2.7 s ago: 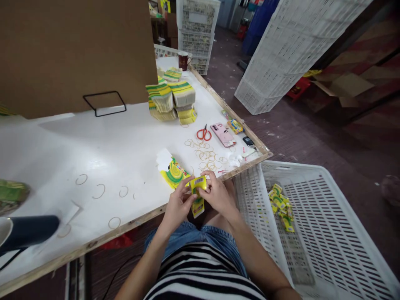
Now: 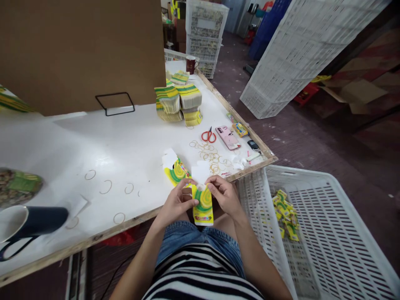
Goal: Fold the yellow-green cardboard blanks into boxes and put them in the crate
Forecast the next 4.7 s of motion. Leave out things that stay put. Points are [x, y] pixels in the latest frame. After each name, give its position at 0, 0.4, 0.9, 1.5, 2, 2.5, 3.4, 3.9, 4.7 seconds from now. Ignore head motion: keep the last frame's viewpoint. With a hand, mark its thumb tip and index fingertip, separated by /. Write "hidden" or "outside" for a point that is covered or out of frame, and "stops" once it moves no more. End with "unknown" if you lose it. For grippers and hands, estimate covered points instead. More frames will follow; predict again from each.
yellow-green cardboard box: [202, 200] [203, 201] [203, 196] [212, 192] [256, 193] hidden hidden hidden hidden
yellow-green cardboard box: hidden hidden hidden hidden [181, 171] [189, 169] [196, 185] [205, 205] [215, 211]
left hand: [200, 201]/[197, 186] [202, 198]/[201, 181] [202, 195]/[201, 179] [205, 192]/[201, 174] [185, 189]/[188, 176] [175, 179]/[167, 166] [196, 187]/[187, 168] [204, 202]/[202, 182] [215, 207]/[211, 188]
right hand: [208, 184]/[206, 188] [213, 182]/[207, 181] [204, 191]/[204, 179] [226, 183]/[228, 178] [191, 180]/[190, 174] [199, 174]/[201, 173] [200, 189]/[205, 173] [213, 185]/[210, 175] [222, 193]/[216, 191]

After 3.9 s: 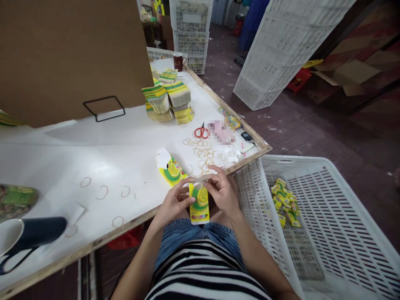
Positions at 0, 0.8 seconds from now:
yellow-green cardboard box: [199, 202] [209, 207]
left hand: [197, 199]/[195, 179] [208, 202]/[205, 184]
right hand: [205, 181]/[202, 171] [214, 187]/[209, 187]

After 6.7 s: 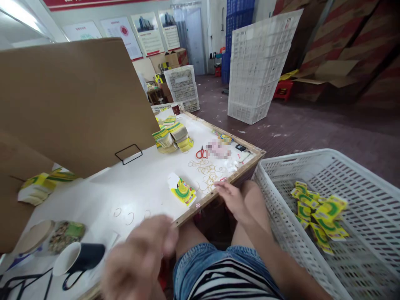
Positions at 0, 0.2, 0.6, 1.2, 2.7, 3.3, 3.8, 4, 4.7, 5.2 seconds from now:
yellow-green cardboard box: hidden [182, 189] [182, 187] [191, 201] [204, 215] [205, 213] [203, 212] [204, 214] [300, 200] hidden
left hand: [161, 227]/[164, 213] [183, 200]/[182, 194] [187, 203]/[184, 196] [188, 206]/[194, 202] [201, 218]/[196, 202] [202, 216]/[199, 200] [201, 213]/[196, 198] [203, 213]/[198, 199] [193, 206]/[188, 194] [187, 204]/[183, 195]
right hand: [216, 185]/[214, 184] [189, 191]/[191, 184] [191, 191]/[188, 188] [195, 202]/[196, 200] [207, 197]/[203, 196] [207, 208]/[204, 200] [206, 207]/[202, 197] [206, 200]/[203, 199] [195, 193]/[194, 189] [193, 190]/[193, 189]

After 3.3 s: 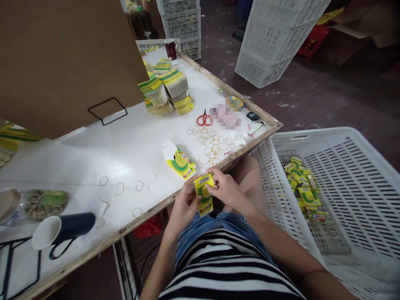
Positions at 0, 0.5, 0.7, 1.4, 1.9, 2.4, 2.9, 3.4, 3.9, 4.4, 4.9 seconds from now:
yellow-green cardboard box: [204, 193] [203, 191] [205, 194] [324, 189] hidden hidden hidden hidden hidden hidden hidden
yellow-green cardboard box: hidden hidden hidden [180, 162] [180, 161] [184, 177] [186, 174] [200, 203] [202, 191] [204, 193] [212, 191]
left hand: [203, 196]/[198, 177] [201, 193]/[195, 175] [204, 195]/[197, 176] [190, 182]/[184, 168] [183, 180]/[178, 170] [174, 183]/[182, 176] [184, 179]/[172, 170] [197, 203]/[192, 187] [199, 194]/[198, 179] [204, 194]/[199, 176] [207, 189]/[200, 170]
right hand: [207, 186]/[204, 177] [205, 185]/[202, 174] [208, 179]/[204, 178] [192, 167]/[192, 163] [190, 164]/[189, 162] [191, 175]/[192, 173] [192, 180]/[195, 182] [201, 187]/[200, 191] [208, 185]/[202, 179] [205, 189]/[202, 176] [222, 176]/[221, 169]

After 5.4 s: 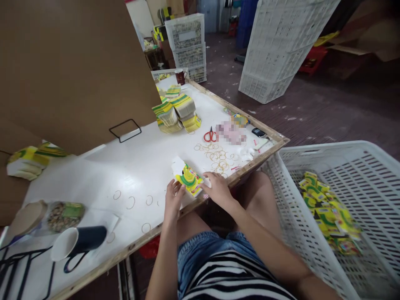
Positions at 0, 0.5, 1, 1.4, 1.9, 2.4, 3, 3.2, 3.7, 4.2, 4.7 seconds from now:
stack of yellow-green cardboard blanks: [188, 177] [189, 179] [175, 183] [161, 191] [164, 199] [171, 230] [183, 208] [181, 194] [187, 179] [184, 181] [184, 181]
left hand: [185, 185]/[176, 180] [189, 178]/[186, 179] [175, 186]/[175, 179] [161, 197]/[161, 185] [160, 208]/[161, 197] [164, 210]/[176, 214] [180, 202]/[179, 200] [180, 186]/[175, 186] [188, 182]/[179, 175] [183, 186]/[178, 179] [185, 184]/[187, 186]
right hand: [202, 185]/[203, 181] [199, 186]/[197, 182] [198, 184]/[199, 190] [207, 193]/[207, 201] [208, 200]/[208, 205] [215, 187]/[214, 191] [233, 143]/[233, 147] [225, 164]/[223, 166] [194, 190]/[196, 184] [197, 182]/[197, 182] [199, 182]/[200, 183]

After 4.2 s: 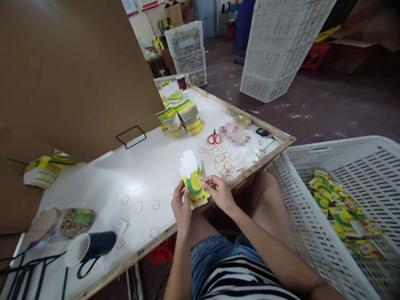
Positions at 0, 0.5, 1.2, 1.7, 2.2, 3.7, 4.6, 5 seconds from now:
yellow-green cardboard box: [194, 178] [197, 183] [204, 194] [208, 197] [214, 202] [221, 211] [313, 237] [397, 260]
yellow-green cardboard box: hidden hidden hidden hidden hidden hidden [208, 187] [217, 195]
left hand: [189, 188]/[184, 181] [191, 186]/[193, 188] [195, 196]/[202, 189] [200, 195]/[202, 191] [212, 206]/[200, 185] [219, 211]/[211, 192] [201, 202]/[200, 205] [213, 210]/[212, 212]
right hand: [203, 184]/[203, 183] [205, 184]/[206, 184] [209, 188]/[211, 188] [208, 198]/[209, 196] [218, 199]/[214, 182] [221, 201]/[217, 193] [213, 202]/[209, 186] [216, 201]/[216, 185]

